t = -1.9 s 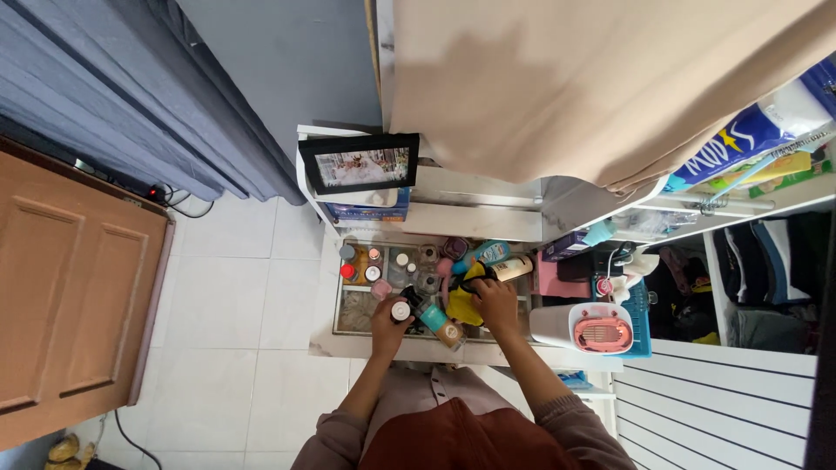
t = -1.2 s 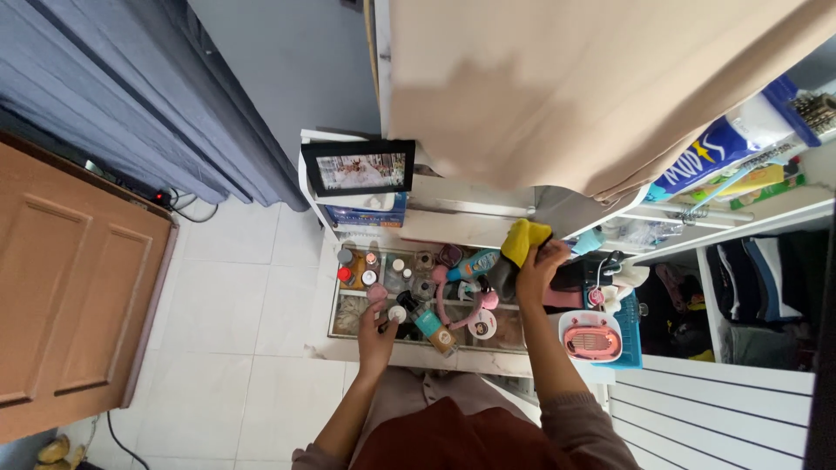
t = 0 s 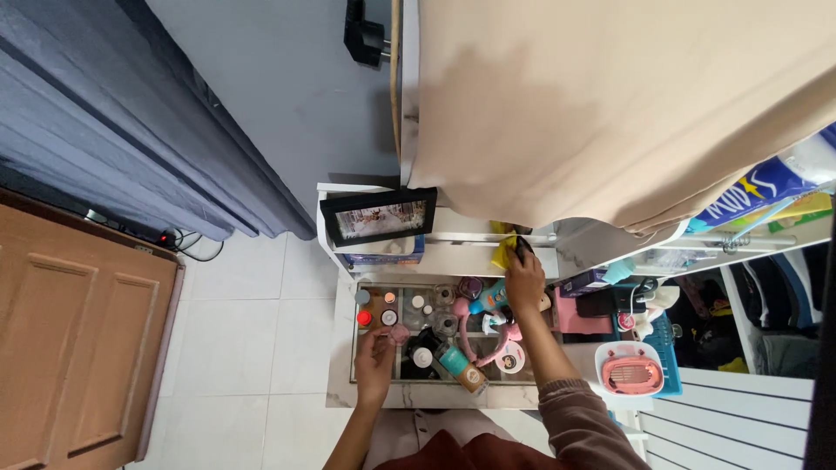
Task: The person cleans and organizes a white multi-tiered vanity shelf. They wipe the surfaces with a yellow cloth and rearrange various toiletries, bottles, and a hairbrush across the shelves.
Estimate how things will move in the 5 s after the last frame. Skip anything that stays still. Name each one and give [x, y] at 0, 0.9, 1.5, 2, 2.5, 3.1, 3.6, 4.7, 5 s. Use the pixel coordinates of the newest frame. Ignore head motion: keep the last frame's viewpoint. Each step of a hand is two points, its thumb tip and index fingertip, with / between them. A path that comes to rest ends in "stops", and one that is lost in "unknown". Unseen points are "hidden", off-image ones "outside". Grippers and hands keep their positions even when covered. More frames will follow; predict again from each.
yellow and grey cloth: [507, 252] [479, 251] [407, 288] [365, 285] [432, 272] [421, 268] [443, 272] [519, 272] [530, 275]
blue cardboard box: [385, 252] [385, 252] [385, 252] [385, 252] [385, 252] [387, 259] [413, 254] [490, 252] [499, 254]
left hand: [392, 342]/[387, 329] [384, 339]/[384, 327] [344, 274]/[321, 260] [357, 260]/[336, 244] [378, 290]/[358, 272] [370, 258]/[359, 260] [394, 262]/[379, 257] [477, 264]/[462, 243] [488, 265]/[472, 244]
right hand: [510, 270]/[511, 247] [489, 263]/[478, 248] [424, 295]/[410, 289] [378, 291]/[370, 278] [435, 271]/[442, 247] [416, 265]/[429, 239] [438, 267]/[445, 231] [517, 271]/[526, 238] [525, 276]/[541, 238]

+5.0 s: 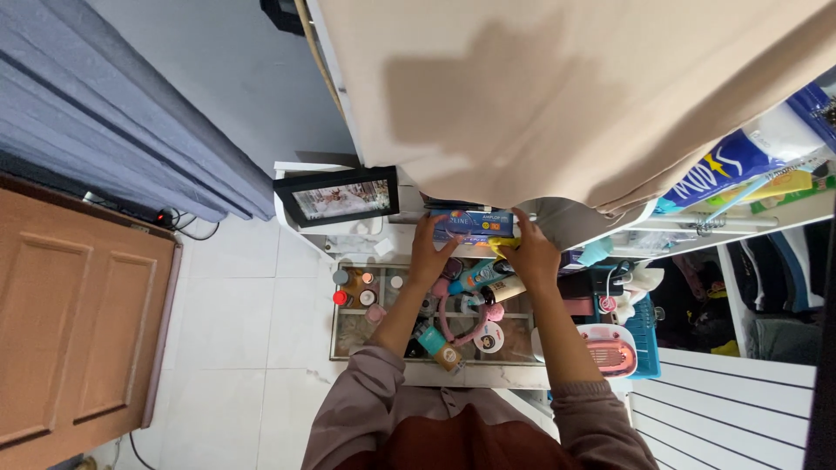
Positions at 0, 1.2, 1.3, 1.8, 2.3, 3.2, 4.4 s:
yellow and grey cloth: [503, 247] [483, 267] [456, 257] [383, 242] [346, 246] [398, 241] [374, 244]
small white paper packet: [384, 245] [369, 237] [356, 243] [309, 254] [329, 243] [325, 242] [323, 241]
left hand: [460, 237]/[444, 216] [376, 257]/[379, 255] [367, 261]/[369, 257] [316, 288]/[321, 274] [333, 273]/[341, 246] [337, 280]/[337, 240] [352, 286]/[335, 236]
right hand: [498, 248]/[515, 209] [494, 274]/[503, 256] [462, 265]/[471, 247] [396, 253]/[389, 235] [365, 253]/[345, 230] [408, 248]/[404, 237] [383, 261]/[380, 248]

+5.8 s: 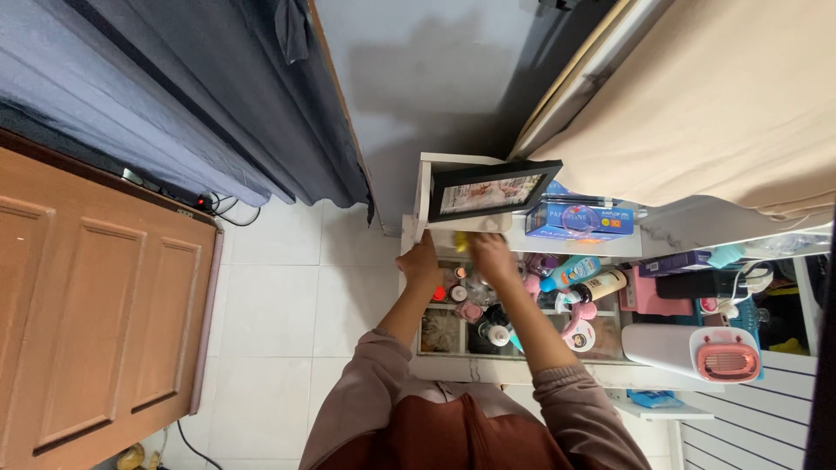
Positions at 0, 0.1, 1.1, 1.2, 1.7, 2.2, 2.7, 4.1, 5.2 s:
yellow and grey cloth: [464, 242] [475, 240] [467, 242] [479, 243] [599, 287] [620, 286] [608, 259] [488, 255] [488, 255]
blue cardboard box: [580, 219] [580, 219] [580, 219] [580, 219] [580, 219] [580, 219] [577, 220] [532, 229] [467, 225]
left hand: [434, 271]/[422, 228] [429, 269]/[425, 233] [425, 263]/[425, 257] [430, 258]/[429, 253] [454, 234]/[455, 230] [456, 238]/[458, 227] [530, 213]/[517, 206] [512, 247]/[484, 218] [451, 238]/[424, 220]
right hand: [476, 260]/[468, 250] [481, 248]/[476, 233] [472, 249]/[461, 241] [492, 250]/[474, 234] [599, 286]/[598, 266] [622, 286]/[618, 263] [618, 237]/[619, 230] [563, 237]/[574, 216] [497, 224]/[510, 202]

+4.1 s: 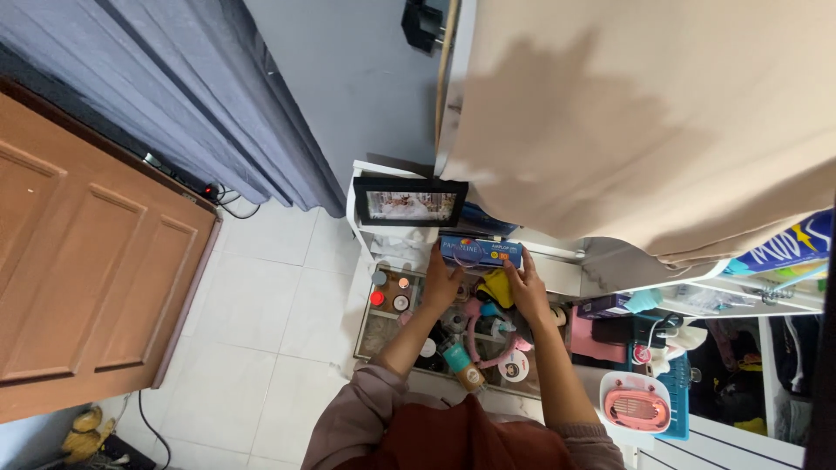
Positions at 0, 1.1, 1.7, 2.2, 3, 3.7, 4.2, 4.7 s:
yellow and grey cloth: [496, 287] [496, 287] [496, 287] [496, 287] [471, 271] [501, 295] stops
blue cardboard box: [479, 252] [419, 239] [416, 239] [417, 242] [406, 237] [414, 239] stops
left hand: [463, 267]/[440, 236] [406, 249]/[384, 230] [395, 255]/[376, 234] [405, 256]/[386, 238] [403, 272]/[402, 250] [403, 263]/[414, 233] stops
right hand: [507, 264]/[525, 246] [446, 242]/[466, 225] [434, 250]/[461, 229] [436, 255]/[457, 241] [491, 250]/[495, 256] [469, 252]/[477, 235] [457, 249]/[452, 228] [453, 244]/[454, 241]

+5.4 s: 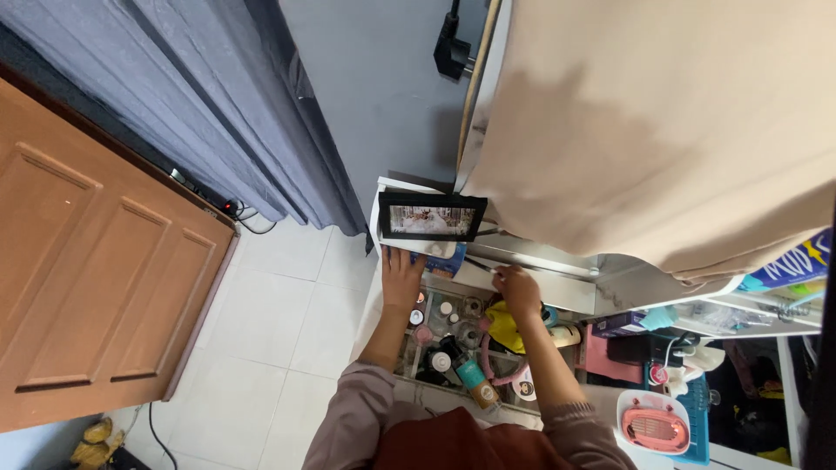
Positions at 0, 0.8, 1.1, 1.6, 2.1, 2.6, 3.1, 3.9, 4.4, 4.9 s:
yellow and grey cloth: [506, 326] [506, 326] [506, 326] [506, 326] [507, 319] [512, 323] [522, 331] [491, 270] [550, 276] [535, 273]
bunch of thin black makeup brushes: [482, 264] [473, 246] [466, 238] hidden hidden hidden hidden hidden hidden hidden
left hand: [416, 266]/[422, 252] [410, 273]/[419, 250] [412, 288]/[409, 256] [405, 287]/[409, 255] [419, 285]/[407, 257] [477, 308]/[475, 292] [507, 315]/[507, 305] [449, 305]/[449, 291] [455, 296]/[458, 282] [467, 298]/[471, 288]
right hand: [495, 279]/[495, 271] [484, 248]/[486, 243] [468, 240]/[470, 235] [468, 240]/[470, 234] [511, 304]/[525, 281] [538, 296]/[544, 283] [541, 311]/[556, 287] [470, 283]/[472, 256] [528, 282]/[531, 264] [513, 282]/[513, 262]

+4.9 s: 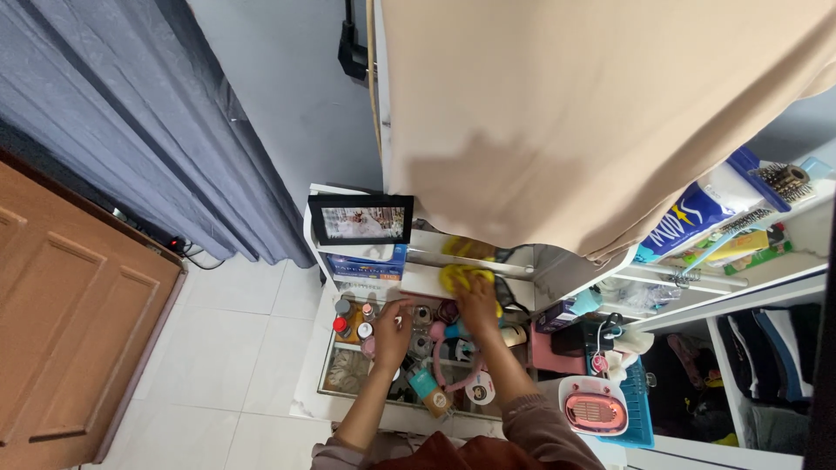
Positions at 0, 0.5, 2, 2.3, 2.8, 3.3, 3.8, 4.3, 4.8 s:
yellow and grey cloth: [468, 282] [509, 290] [552, 273] [513, 291] [499, 368] [493, 375] [493, 391] stops
dark blue bottle with white cap: [389, 376] [389, 376] [389, 376] [389, 376] [389, 376] [389, 376] [386, 373] [400, 367] [431, 360]
left hand: [407, 312]/[411, 302] [406, 309]/[410, 301] [397, 311]/[403, 304] [390, 314]/[396, 306] [368, 321]/[373, 315] [340, 337]/[345, 331] [332, 343]/[338, 335] [346, 344]/[353, 337] [429, 383]/[429, 360]
right hand: [456, 295]/[454, 276] [500, 296]/[502, 277] [540, 290]/[544, 279] [520, 300]/[515, 290] [499, 383]/[509, 369] [492, 379]/[503, 367] [377, 393]/[383, 356] [406, 363]/[412, 345] [451, 340]/[436, 340]

